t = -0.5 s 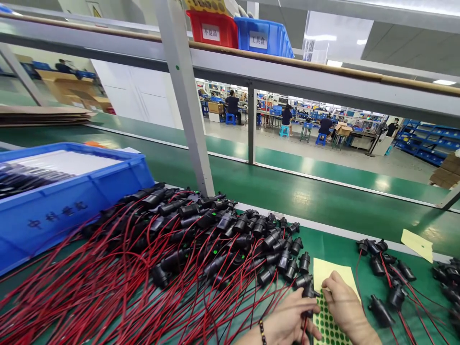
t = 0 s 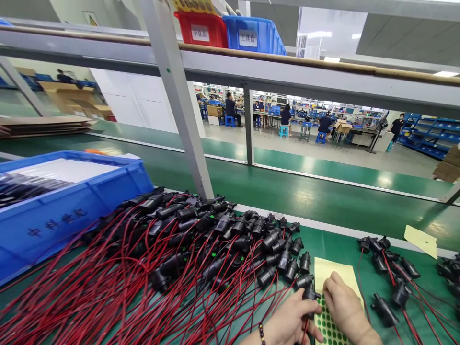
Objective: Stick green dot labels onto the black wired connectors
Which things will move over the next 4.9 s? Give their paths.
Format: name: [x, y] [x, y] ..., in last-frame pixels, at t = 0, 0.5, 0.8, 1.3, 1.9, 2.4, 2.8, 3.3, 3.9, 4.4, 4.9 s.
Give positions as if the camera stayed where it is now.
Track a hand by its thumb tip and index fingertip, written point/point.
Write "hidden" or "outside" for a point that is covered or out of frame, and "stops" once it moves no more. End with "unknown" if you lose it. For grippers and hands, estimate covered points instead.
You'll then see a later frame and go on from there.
black connector with red wires: [310, 296] [310, 296] [310, 298] [312, 300] [312, 301] [312, 301] [312, 302] [308, 298] [308, 297] [304, 293] [246, 226]
green dot label: hidden [332, 287] [321, 295] [316, 296] [316, 296] [316, 297] [316, 297] hidden hidden hidden hidden
left hand: [321, 303]/[318, 299] [325, 311]/[316, 295] [321, 310]/[314, 296] [318, 310]/[316, 298] [316, 313]/[315, 298] [315, 314]/[315, 300] [313, 316]/[315, 297] [310, 313]/[312, 294] [308, 315]/[312, 293] [305, 307]/[307, 284] [252, 234]/[254, 219]
right hand: [327, 286]/[325, 297] [332, 286]/[336, 297] [326, 294]/[329, 305] [317, 303]/[317, 314] [318, 302]/[319, 313] [319, 304]/[320, 314] [318, 302]/[321, 302] [317, 309]/[308, 305] [319, 310]/[311, 304] unknown

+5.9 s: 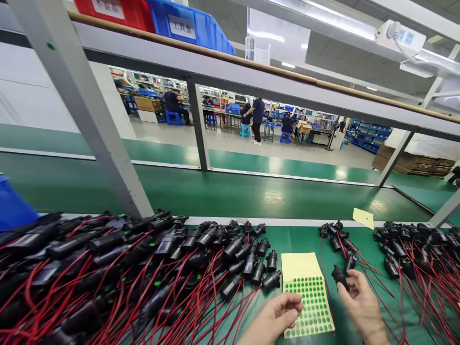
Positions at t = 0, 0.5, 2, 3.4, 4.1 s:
black connector with red wires: [341, 278] [274, 295] hidden [277, 298] [277, 297]
left hand: [298, 313]/[301, 301] [283, 282]/[285, 292] unknown
right hand: [337, 283]/[342, 274] [308, 264]/[308, 270] [293, 286]/[295, 294] [286, 296]/[287, 304] [287, 296]/[288, 295]

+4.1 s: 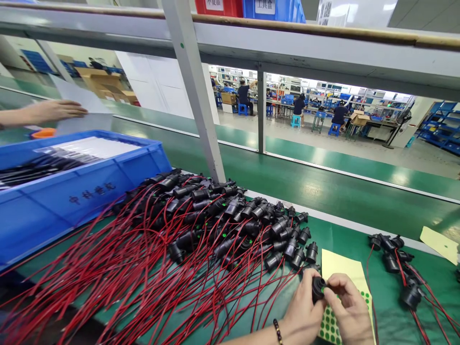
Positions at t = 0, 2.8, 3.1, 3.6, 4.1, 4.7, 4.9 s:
black connector with red wires: [375, 241] [375, 241] [375, 241] [371, 235] [365, 238] [317, 291] [316, 294]
left hand: [321, 299]/[321, 286] [241, 209]/[245, 199] [318, 289]/[325, 283] [322, 284]/[321, 283] [324, 286]/[323, 275] [324, 279]/[322, 286] [327, 279]/[321, 289]
right hand: [326, 291]/[327, 290] [334, 280]/[328, 274] [371, 250]/[367, 249] [370, 239]/[380, 241] [364, 242]/[368, 253] [347, 276]/[343, 279] [343, 281]/[338, 283]

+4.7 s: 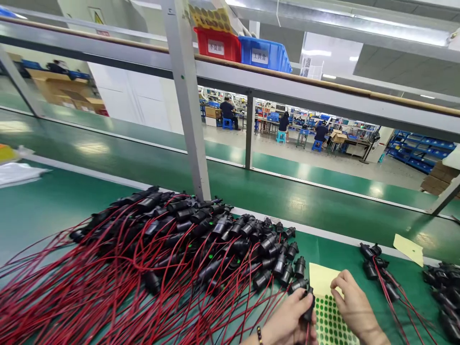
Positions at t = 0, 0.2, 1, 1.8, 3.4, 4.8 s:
black connector with red wires: [308, 305] [307, 309] [310, 301] [312, 302] [309, 300] [298, 300]
left hand: [314, 291]/[312, 301] [316, 293]/[311, 305] [319, 318]/[314, 296] [319, 318]/[316, 303] [314, 320]/[315, 306] [298, 320]/[300, 289]
right hand: [334, 288]/[331, 291] [332, 294]/[327, 297] [320, 300]/[322, 310] [322, 309]/[320, 315] [319, 320]/[310, 310] unknown

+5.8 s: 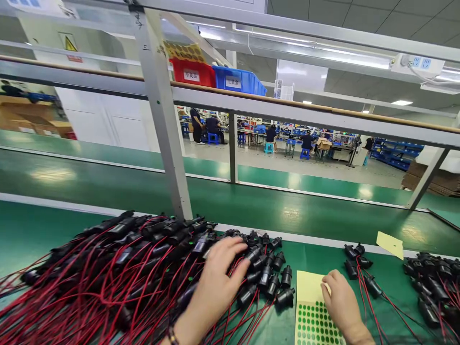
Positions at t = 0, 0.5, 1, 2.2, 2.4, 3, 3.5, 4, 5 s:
black connector with red wires: [351, 268] [354, 272] [287, 313] [293, 313] [294, 314] [293, 315] [290, 313] [291, 313] [295, 299]
green dot label: hidden hidden hidden [305, 310] [303, 312] [303, 313] [300, 309] [301, 322] hidden
left hand: [244, 259]/[247, 248] [303, 319]/[304, 311] [296, 304]/[298, 314] [302, 338]/[298, 311] [303, 335]/[299, 314] [303, 339]/[298, 318] [300, 339]/[297, 316] [300, 337]/[297, 316] unknown
right hand: [325, 282]/[322, 286] [363, 282]/[352, 268] [320, 298]/[317, 299] [306, 317]/[307, 328] [306, 321]/[308, 331] [307, 321]/[306, 328] [305, 331]/[298, 325] [307, 327]/[300, 325] [304, 315]/[295, 316]

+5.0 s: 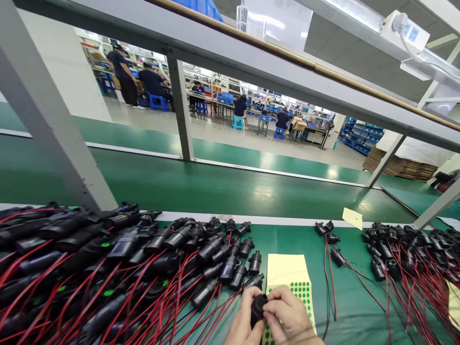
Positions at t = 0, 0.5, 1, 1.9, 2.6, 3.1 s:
black connector with red wires: [259, 308] [187, 283] [75, 238] hidden hidden hidden
black connector with red wires: [338, 257] [338, 257] [338, 257] [335, 258] [261, 312] [261, 307]
right hand: [270, 312]/[260, 316] [296, 292]/[294, 289] [291, 294]/[292, 285] [346, 266]/[334, 250] [283, 285]/[280, 289] [296, 285]/[291, 293]

